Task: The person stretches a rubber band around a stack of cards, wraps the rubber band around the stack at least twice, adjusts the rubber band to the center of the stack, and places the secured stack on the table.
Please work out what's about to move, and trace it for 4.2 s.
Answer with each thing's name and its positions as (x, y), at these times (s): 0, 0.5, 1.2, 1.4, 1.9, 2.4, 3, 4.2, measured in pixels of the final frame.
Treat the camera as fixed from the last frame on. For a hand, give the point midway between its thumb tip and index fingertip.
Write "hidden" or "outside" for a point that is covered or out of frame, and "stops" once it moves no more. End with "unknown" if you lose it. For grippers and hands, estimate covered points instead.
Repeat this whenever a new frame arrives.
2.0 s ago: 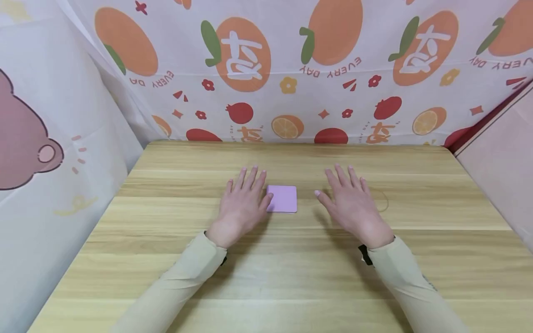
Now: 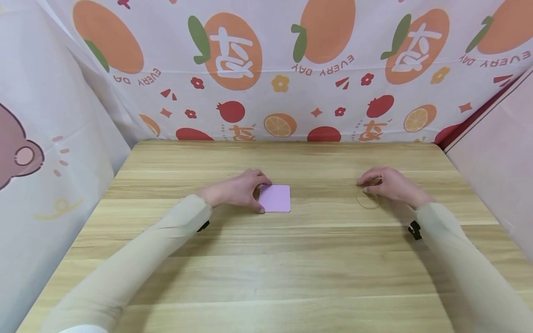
thin tan rubber band: (369, 199) (369, 199) (368, 199) (367, 199) (368, 199) (366, 198) (364, 187) (335, 174)
left hand: (255, 198) (257, 199) (258, 200) (258, 200) (257, 199) (256, 196) (256, 194) (253, 182)
right hand: (348, 187) (349, 188) (350, 190) (349, 189) (352, 188) (349, 186) (347, 184) (316, 167)

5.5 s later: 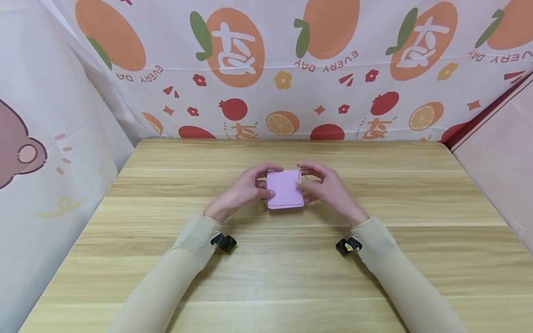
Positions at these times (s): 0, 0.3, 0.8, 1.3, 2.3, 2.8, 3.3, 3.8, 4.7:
stack of lilac cards: (285, 189) (287, 188) (291, 182) (290, 179) (271, 161) (273, 162) (278, 166) (276, 165) (286, 168)
thin tan rubber band: (299, 180) (299, 180) (303, 175) (302, 174) (280, 170) (286, 167) (291, 167) (288, 170) (298, 171)
left hand: (265, 182) (266, 182) (266, 189) (263, 186) (250, 170) (251, 171) (255, 175) (252, 173) (260, 175)
right hand: (283, 174) (282, 177) (286, 172) (285, 179) (264, 202) (283, 164) (286, 165) (285, 175) (291, 178)

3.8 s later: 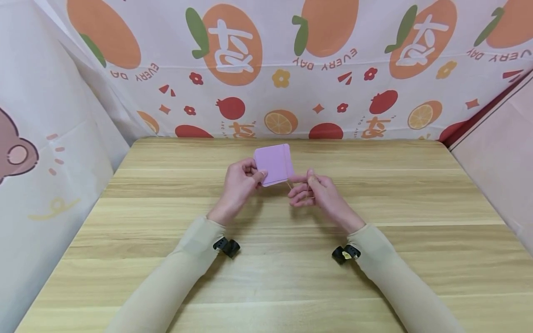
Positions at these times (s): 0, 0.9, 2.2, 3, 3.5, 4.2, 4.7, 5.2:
stack of lilac cards: (274, 165) (285, 167) (290, 185) (282, 173) (273, 166) (274, 169) (283, 180) (291, 188)
thin tan rubber band: (286, 169) (296, 170) (301, 189) (296, 173) (281, 162) (283, 168) (293, 179) (301, 188)
left hand: (250, 173) (258, 175) (264, 189) (258, 178) (250, 173) (252, 176) (261, 189) (268, 195)
right hand: (283, 175) (289, 178) (284, 180) (285, 176) (282, 176) (284, 176) (293, 167) (291, 170)

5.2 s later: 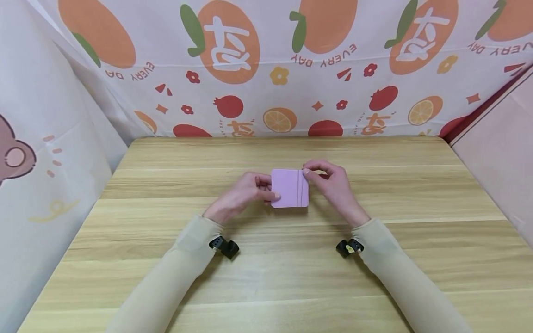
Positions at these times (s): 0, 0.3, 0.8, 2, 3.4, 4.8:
stack of lilac cards: (290, 188) (293, 187) (295, 185) (300, 190) (284, 173) (288, 167)
thin tan rubber band: (300, 188) (303, 187) (305, 186) (307, 191) (292, 172) (293, 167)
left hand: (267, 194) (267, 187) (267, 184) (272, 187) (256, 172) (258, 170)
right hand: (290, 170) (293, 168) (295, 166) (291, 169) (284, 178) (277, 184)

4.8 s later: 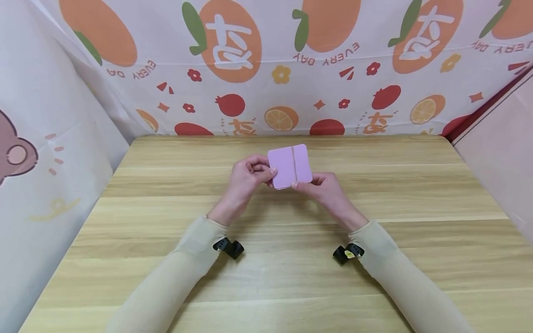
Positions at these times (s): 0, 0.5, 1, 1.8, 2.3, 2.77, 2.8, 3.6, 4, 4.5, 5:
stack of lilac cards: (290, 166) (292, 173) (300, 186) (301, 189) (303, 193) (304, 195) (303, 194) (288, 172) stops
thin tan rubber band: (295, 166) (297, 173) (305, 186) (305, 190) (307, 193) (307, 195) (307, 195) (290, 172) stops
left hand: (260, 169) (263, 175) (271, 184) (273, 188) (275, 192) (277, 194) (277, 193) (259, 173) stops
right hand: (279, 184) (293, 167) (295, 165) (293, 170) (290, 175) (289, 174) (289, 172) (281, 182) (278, 187) (276, 190) (276, 191)

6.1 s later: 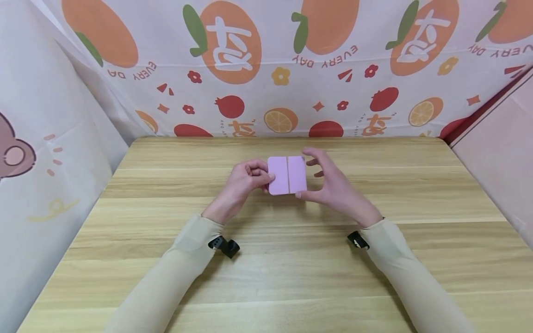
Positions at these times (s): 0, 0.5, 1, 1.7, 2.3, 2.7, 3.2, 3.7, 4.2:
stack of lilac cards: (287, 175) (289, 177) (292, 179) (292, 180) (289, 182) (293, 187) (294, 197) stops
thin tan rubber band: (288, 175) (291, 177) (293, 180) (292, 180) (289, 182) (294, 187) (295, 197) stops
left hand: (258, 175) (261, 176) (262, 174) (268, 189) (266, 190) (269, 195) (271, 205) stops
right hand: (285, 173) (284, 180) (286, 184) (285, 185) (283, 187) (287, 191) (287, 200) stops

